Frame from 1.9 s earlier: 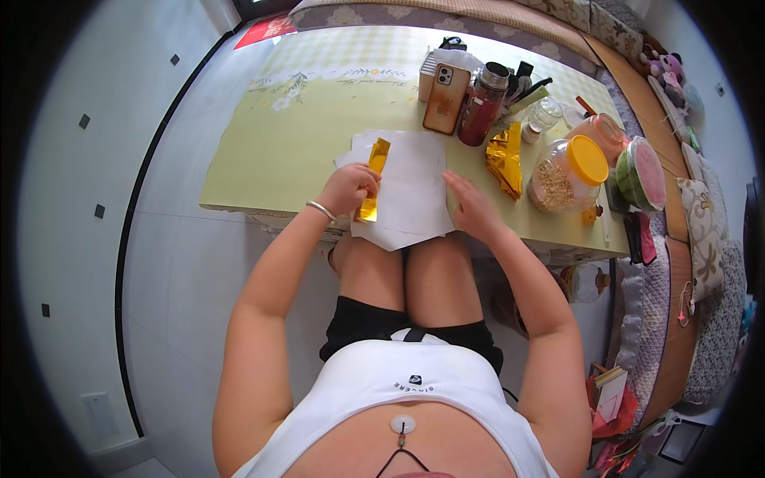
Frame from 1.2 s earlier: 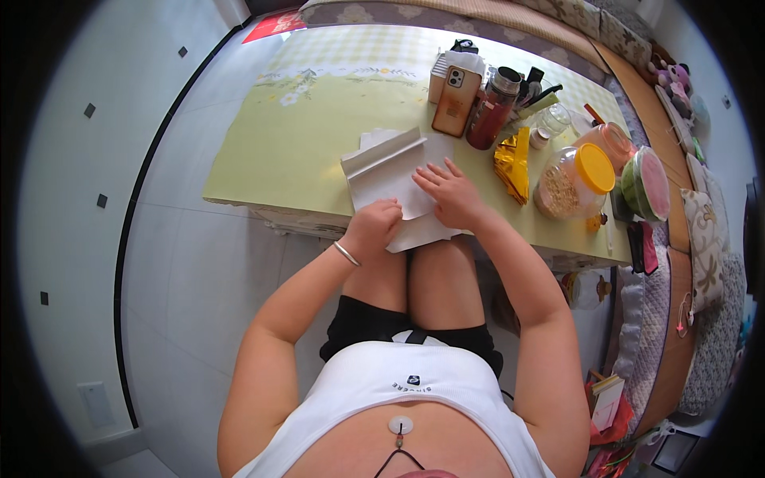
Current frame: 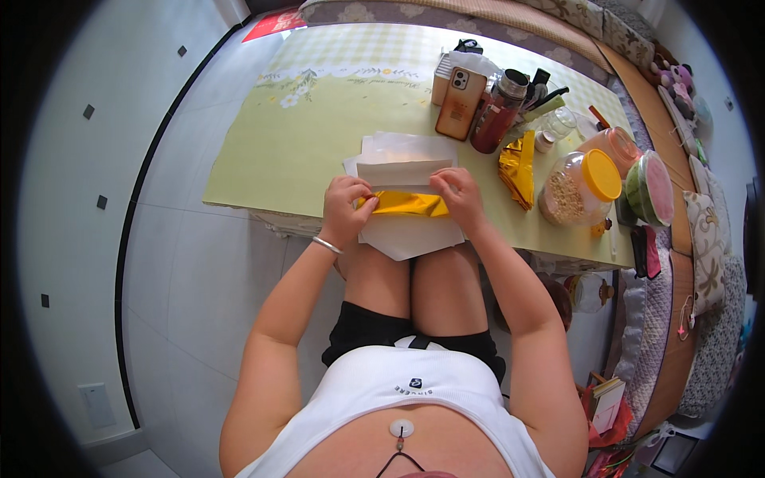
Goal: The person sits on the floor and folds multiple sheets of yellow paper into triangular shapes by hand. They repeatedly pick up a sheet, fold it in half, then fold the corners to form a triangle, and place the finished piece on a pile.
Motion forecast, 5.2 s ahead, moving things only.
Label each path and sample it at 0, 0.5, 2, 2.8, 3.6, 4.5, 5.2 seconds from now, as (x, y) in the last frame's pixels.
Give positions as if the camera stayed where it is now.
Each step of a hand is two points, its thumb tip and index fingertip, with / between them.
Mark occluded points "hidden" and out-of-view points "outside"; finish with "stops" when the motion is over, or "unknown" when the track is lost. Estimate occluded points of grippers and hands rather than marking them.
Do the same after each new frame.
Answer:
gold foil paper sheet with white back: (404, 194) (412, 203) (415, 188) (413, 187) (411, 187) (412, 182) (393, 181)
left hand: (373, 199)/(369, 198) (380, 216)/(378, 215) (380, 187)/(374, 189) (384, 186)/(383, 176) (428, 230)/(420, 190) (383, 202)/(383, 182) (402, 207)/(401, 205)
right hand: (432, 181)/(437, 177) (439, 175)/(439, 161) (453, 182)/(454, 188) (444, 182)/(456, 187) (447, 182)/(456, 181) (455, 195)/(450, 189) (421, 214)/(425, 209)

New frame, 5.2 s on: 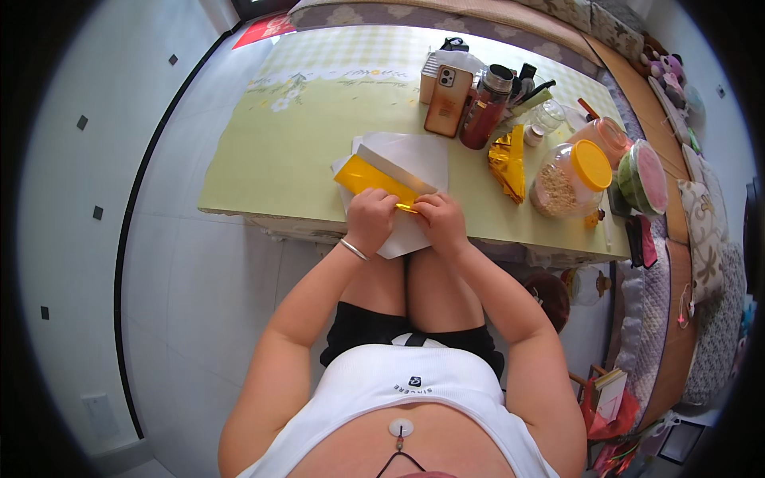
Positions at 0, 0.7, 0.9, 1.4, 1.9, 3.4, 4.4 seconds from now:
gold foil paper sheet with white back: (385, 180) (384, 178) (385, 179) (383, 184) (390, 199) stops
left hand: (395, 206)/(394, 203) (390, 196)/(383, 203) (391, 197)/(383, 201) (367, 205)/(360, 199) (361, 226)/(378, 209) (366, 205)/(363, 186) (361, 201)/(356, 184)
right hand: (414, 211)/(418, 207) (392, 240)/(399, 198) (390, 242)/(400, 198) (385, 247)/(383, 204) (421, 225)/(410, 214) (392, 216)/(403, 213) (387, 212)/(398, 213)

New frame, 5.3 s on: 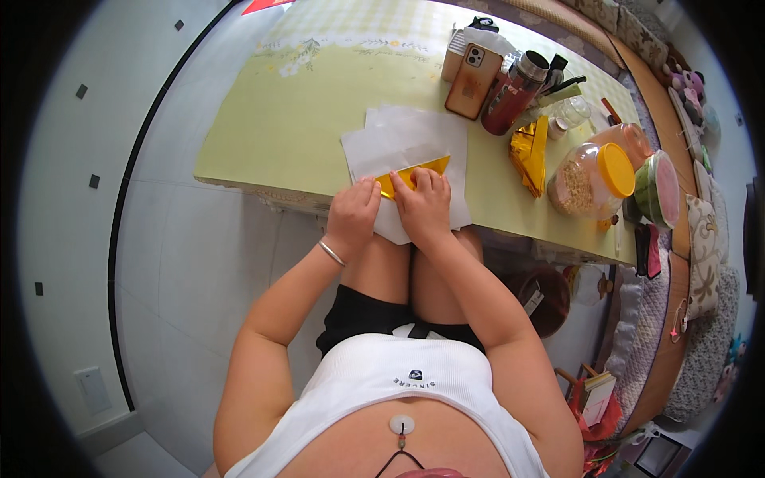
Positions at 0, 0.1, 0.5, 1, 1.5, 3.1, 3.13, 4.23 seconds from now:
gold foil paper sheet with white back: (406, 173) (406, 172) (411, 179) (407, 178) (405, 183) (404, 167) (404, 169) (490, 179)
left hand: (371, 204)/(382, 186) (375, 206)/(386, 189) (391, 186)/(387, 175) (389, 180)/(386, 163) (375, 202)/(374, 181) (361, 173)/(362, 172) (361, 175)/(362, 174) (432, 172)/(434, 157)
right hand: (399, 194)/(394, 174) (400, 196)/(395, 175) (439, 165)/(434, 158) (426, 164)/(408, 140) (439, 189)/(434, 157) (449, 179)/(443, 175) (449, 180)/(442, 177) (524, 201)/(523, 191)

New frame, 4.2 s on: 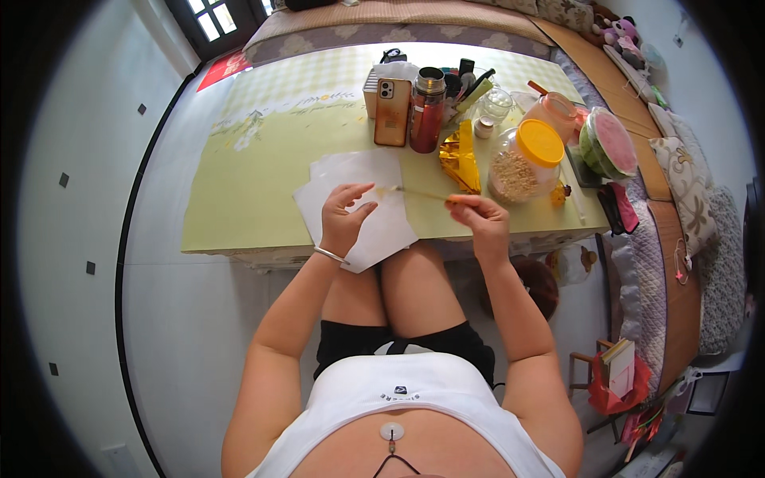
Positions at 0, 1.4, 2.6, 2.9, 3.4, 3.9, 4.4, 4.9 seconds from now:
gold foil paper sheet with white back: (424, 195) (460, 158) stops
gold foil paper sheet with white back: (367, 213) (362, 214) (364, 240) (356, 220) (355, 210) (354, 206) stops
left hand: (373, 203)/(371, 190) (336, 234)/(335, 225) (342, 239)/(338, 234) (325, 234)/(321, 229) (322, 226)/(316, 231) (321, 221)/(314, 231) (322, 218)/(314, 230) (336, 216)/(339, 199)
right hand: (460, 204)/(457, 195) (423, 210)/(418, 190) (384, 225)/(382, 222) (385, 221)/(383, 217) (392, 198)/(402, 205) stops

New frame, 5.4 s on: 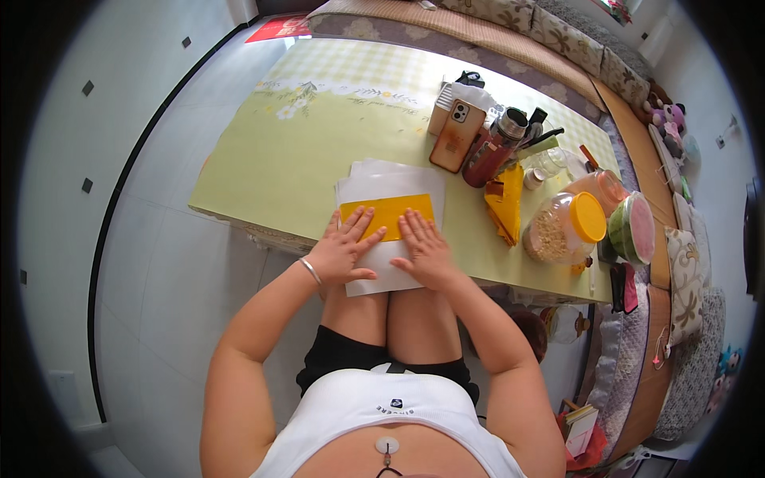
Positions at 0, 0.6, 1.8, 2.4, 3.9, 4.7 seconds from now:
gold foil paper sheet with white back: (387, 217) (389, 218) (393, 239) (393, 243) (388, 240) (390, 235)
left hand: (376, 274)/(379, 228) (351, 215)/(345, 205) (359, 230)/(348, 236) (360, 237)/(345, 239) (386, 244)/(384, 244) (377, 278)/(379, 258)
right hand: (391, 260)/(404, 216) (422, 210)/(436, 191) (429, 233)/(435, 242) (427, 243)/(437, 248) (428, 251)/(422, 234) (406, 261)/(410, 259)

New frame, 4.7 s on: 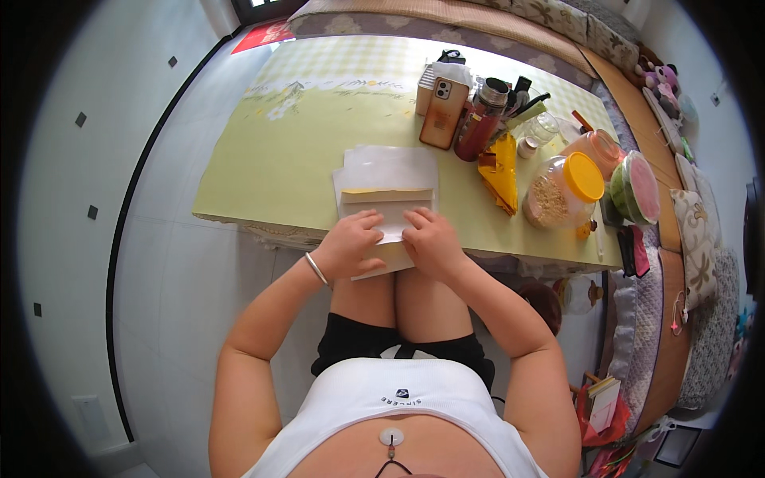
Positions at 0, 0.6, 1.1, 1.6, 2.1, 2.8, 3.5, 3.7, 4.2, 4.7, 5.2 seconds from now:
gold foil paper sheet with white back: (388, 216) (385, 207) (384, 204) (385, 205) (389, 206) (387, 205) (389, 201) (381, 200) (379, 198) (378, 198) (377, 206)
left hand: (380, 259)/(380, 239) (357, 206)/(350, 209) (395, 238)/(382, 203) (396, 252)/(385, 207) (395, 253)/(386, 207) (394, 253)/(396, 212) (371, 227)/(368, 200) (389, 228)/(387, 222) (386, 218)/(378, 224) (386, 220)/(379, 226) (342, 226)/(352, 213)
right hand: (408, 241)/(411, 238) (411, 195)/(421, 199) (408, 195)/(419, 196) (423, 191)/(431, 199) (427, 198)/(433, 204) (418, 204)/(425, 184) (417, 226)/(414, 213) (405, 227)/(406, 222) (396, 235)/(393, 209) (387, 250)/(393, 211) (392, 266)/(378, 232)

